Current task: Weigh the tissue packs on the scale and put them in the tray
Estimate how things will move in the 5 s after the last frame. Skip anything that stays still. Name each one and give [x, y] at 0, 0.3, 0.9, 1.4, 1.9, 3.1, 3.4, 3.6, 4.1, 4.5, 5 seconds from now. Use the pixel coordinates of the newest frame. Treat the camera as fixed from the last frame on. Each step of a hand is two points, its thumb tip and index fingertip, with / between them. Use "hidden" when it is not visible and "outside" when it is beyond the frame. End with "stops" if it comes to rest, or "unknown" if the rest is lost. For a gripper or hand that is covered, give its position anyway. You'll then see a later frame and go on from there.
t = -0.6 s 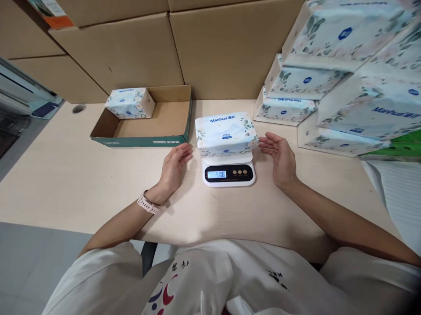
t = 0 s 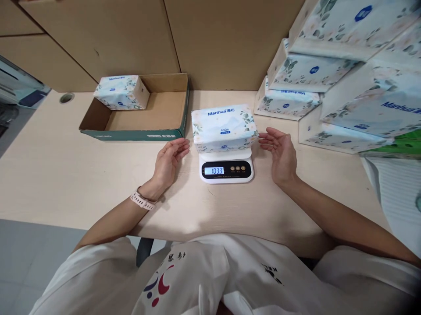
floral Manhua tissue pack: [224, 127] [224, 127] [224, 127] [224, 127] [224, 127] [224, 127] [224, 127] [224, 127] [219, 134] [292, 127] [283, 128]
left hand: [180, 143]/[182, 142] [180, 143]/[182, 142] [180, 143]/[183, 142] [179, 143]/[183, 143] [181, 145]/[183, 143] [183, 143]/[188, 142] [180, 140]/[190, 141] [177, 139]/[187, 140] [188, 129]/[202, 131] [281, 100]/[287, 108] [269, 119]/[277, 87]
right hand: [286, 131]/[264, 130] [286, 132]/[264, 131] [284, 133]/[264, 131] [281, 134]/[263, 131] [282, 134]/[262, 131] [274, 136]/[258, 134] [274, 138]/[259, 133] [270, 140]/[253, 135] [255, 144]/[241, 124] [302, 164]/[314, 134] [269, 168]/[270, 156]

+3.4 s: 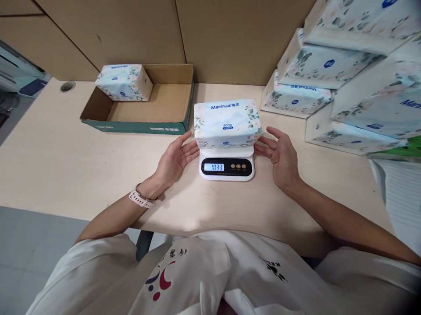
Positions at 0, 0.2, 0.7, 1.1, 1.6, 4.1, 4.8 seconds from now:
floral Manhua tissue pack: [227, 123] [227, 123] [225, 127] [301, 124] [290, 125] [305, 125] [305, 125]
floral Manhua tissue pack: [124, 82] [124, 82] [124, 82] [124, 82] [124, 82] [231, 121] [229, 119]
left hand: [184, 133]/[193, 135] [181, 131]/[190, 133] [193, 121]/[207, 124] [293, 92]/[298, 103] [277, 115]/[287, 82] [204, 129]/[207, 111] [187, 124]/[185, 115]
right hand: [282, 135]/[265, 129] [277, 136]/[259, 131] [262, 139]/[248, 119] [310, 163]/[324, 131] [274, 166]/[275, 153] [259, 117]/[250, 108] [258, 123]/[254, 109]

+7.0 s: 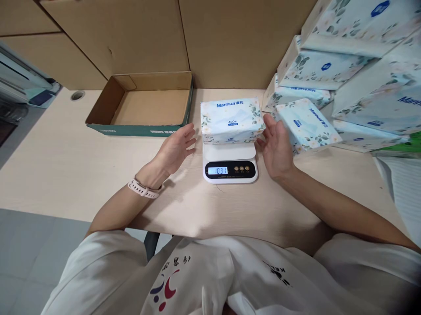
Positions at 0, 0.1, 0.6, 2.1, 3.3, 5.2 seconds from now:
left hand: [194, 122]/[202, 126] [194, 122]/[202, 126] [195, 122]/[202, 126] [198, 124]/[203, 125] [198, 123]/[204, 125] outside/[373, 97]
right hand: [277, 117]/[259, 111] [275, 120]/[257, 114] [282, 119]/[260, 117] [282, 123]/[256, 121] [282, 122]/[256, 122] unknown

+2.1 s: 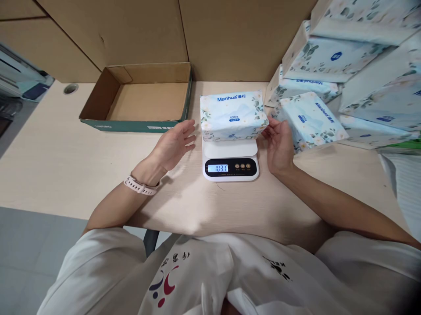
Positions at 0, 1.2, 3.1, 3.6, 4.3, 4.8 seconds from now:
floral Manhua tissue pack: [389, 91] [389, 91] hidden [411, 13] [239, 123] [239, 125]
left hand: [197, 120]/[203, 121] [197, 119]/[204, 121] outside/[387, 90] [296, 28]/[332, 12] [186, 131]/[193, 122] [179, 132]/[188, 129]

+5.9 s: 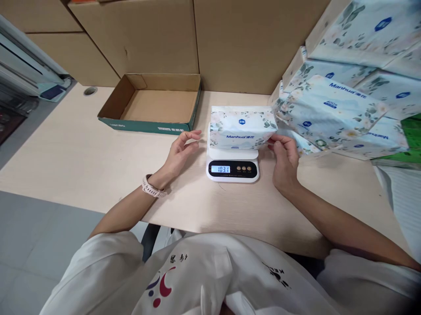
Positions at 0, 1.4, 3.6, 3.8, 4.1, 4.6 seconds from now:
floral Manhua tissue pack: [331, 110] [331, 110] [331, 110] [331, 111] [292, 101] [238, 130]
left hand: [200, 144]/[197, 142] [208, 149]/[198, 134] [272, 66]/[285, 94] [297, 83]/[314, 121] [259, 93]/[273, 93] [214, 128]/[213, 113]

